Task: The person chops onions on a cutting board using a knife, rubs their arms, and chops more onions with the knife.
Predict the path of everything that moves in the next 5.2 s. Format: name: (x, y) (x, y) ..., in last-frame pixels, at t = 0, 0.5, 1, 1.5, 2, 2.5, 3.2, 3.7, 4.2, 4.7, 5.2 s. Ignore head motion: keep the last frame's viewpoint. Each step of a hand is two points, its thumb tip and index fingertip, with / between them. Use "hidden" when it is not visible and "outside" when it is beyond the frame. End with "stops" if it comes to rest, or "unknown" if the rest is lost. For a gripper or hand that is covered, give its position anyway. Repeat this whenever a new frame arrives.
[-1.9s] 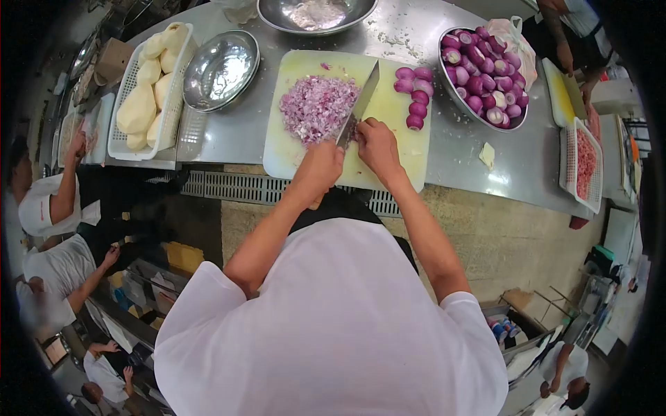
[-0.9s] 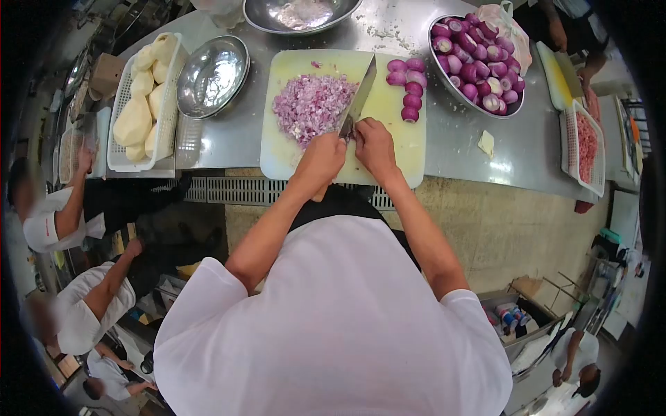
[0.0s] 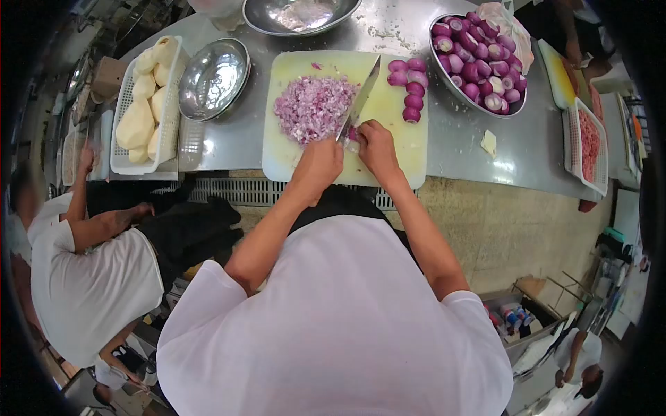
large kitchen knife: (360, 99) (364, 99) (355, 96) (363, 97) (370, 98) (367, 99) (344, 154) (347, 96) (355, 92) (359, 91) (359, 96)
peeled red onion half: (398, 78) (398, 78) (398, 78) (398, 78) (398, 78) (398, 78) (395, 79) (353, 119) (354, 119) (358, 120) (360, 122)
left hand: (339, 142)/(333, 151) (344, 140)/(337, 151) (337, 139)/(329, 151) (348, 140)/(340, 151) (357, 141)/(348, 156) (346, 143)/(336, 156) (309, 183)/(297, 187) (326, 141)/(324, 147) (338, 135)/(334, 144) (341, 137)/(335, 146) (343, 137)/(338, 148)
right hand: (362, 135)/(359, 132) (362, 135)/(361, 133) (361, 138)/(358, 134) (363, 142)/(361, 138) (369, 141)/(366, 138) (392, 133)/(390, 129) (403, 82)/(398, 75) (362, 120)/(360, 116) (363, 121)/(357, 113) (366, 123)/(359, 115) (366, 123)/(362, 116)

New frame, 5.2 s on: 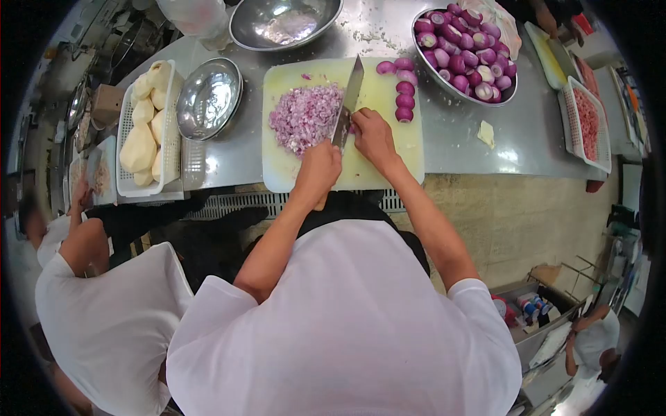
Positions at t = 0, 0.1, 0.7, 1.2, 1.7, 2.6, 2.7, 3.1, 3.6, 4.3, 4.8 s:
right hand: (359, 127)/(354, 121) (359, 127)/(355, 122) (361, 130)/(359, 126) (361, 129)/(355, 125) (362, 130)/(357, 126) (362, 131)/(356, 127) (360, 133)/(355, 128) (360, 135)/(355, 132) (359, 134)/(356, 132) (362, 137)/(357, 134) (389, 129)/(387, 125)

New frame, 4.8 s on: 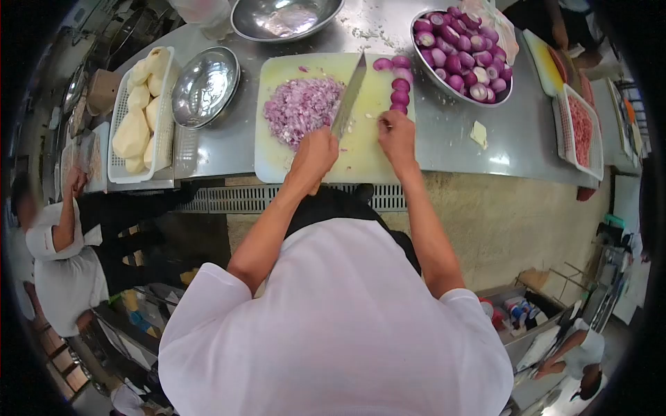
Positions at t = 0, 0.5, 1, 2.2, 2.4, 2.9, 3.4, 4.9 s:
large kitchen knife: (350, 96) (319, 115) (314, 110) (341, 99) (342, 99) (347, 99) (350, 100) (354, 102)
peeled red onion half: (399, 109) (396, 111) (356, 123) (346, 127) (346, 128) (348, 127) (350, 128) (353, 131)
left hand: (335, 140)/(331, 150) (299, 158)/(293, 168) (297, 155)/(292, 161) (327, 144)/(324, 151) (327, 146)/(324, 152) (332, 139)/(326, 147) (335, 142)/(329, 150) (339, 144)/(331, 151)
right hand: (383, 123)/(382, 120) (405, 113)/(405, 106) (363, 126)/(362, 118) (351, 125)/(347, 119) (351, 125)/(349, 120) (354, 127)/(352, 122) (355, 127)/(353, 123) (359, 130)/(356, 127)

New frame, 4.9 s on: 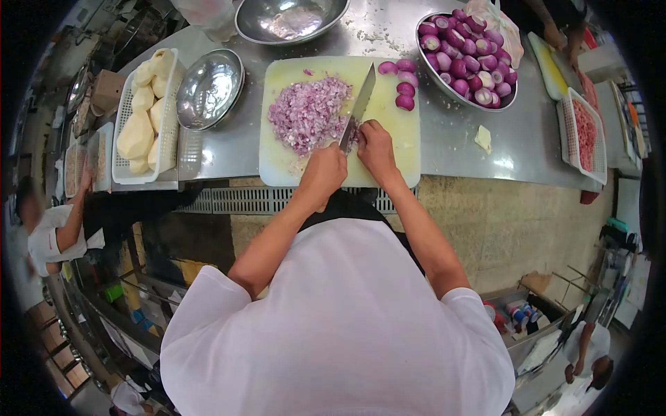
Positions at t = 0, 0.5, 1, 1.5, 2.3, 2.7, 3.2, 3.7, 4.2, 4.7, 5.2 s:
large kitchen knife: (359, 106) (350, 105) (359, 106) (353, 108) (369, 114) (363, 116) (367, 119) (343, 143) (316, 133) (343, 110) (343, 112)
peeled red onion half: (358, 135) (356, 137) (358, 140) (359, 142) (364, 145) (366, 148) hidden hidden hidden hidden hidden
peeled red onion half: (405, 102) (405, 102) (405, 102) (405, 102) (405, 102) (405, 102) (405, 102) (405, 102) (391, 107) (352, 127) (354, 126)
left hand: (343, 148)/(336, 156) (332, 150)/(326, 157) (343, 150)/(335, 158) (335, 151)/(329, 157) (350, 155)/(343, 161) (341, 159)/(332, 165) (347, 161)/(339, 168) (312, 176)/(306, 181) (291, 170)/(284, 177) (325, 155)/(320, 160) (328, 157)/(322, 165)
right hand: (364, 135)/(361, 131) (363, 137)/(358, 134) (366, 143)/(364, 140) (366, 143)/(364, 142) (372, 150)/(369, 148) (371, 151)/(368, 148) (374, 146)/(372, 146) (417, 104)/(416, 97) (393, 110)/(394, 104) (357, 125)/(354, 119) (360, 126)/(357, 120)

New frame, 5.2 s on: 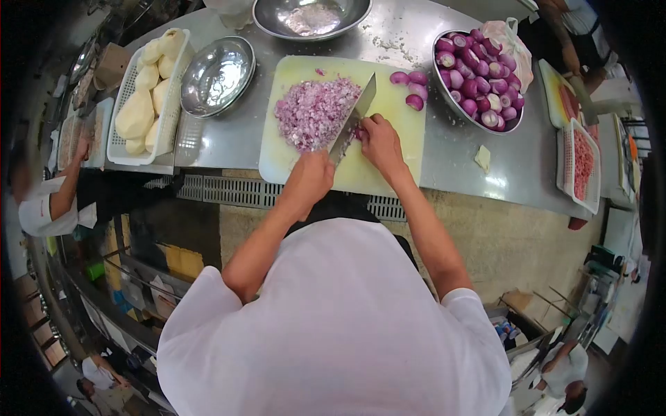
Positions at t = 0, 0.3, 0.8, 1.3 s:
large kitchen knife: (353, 118) (356, 118) (364, 114) (368, 115)

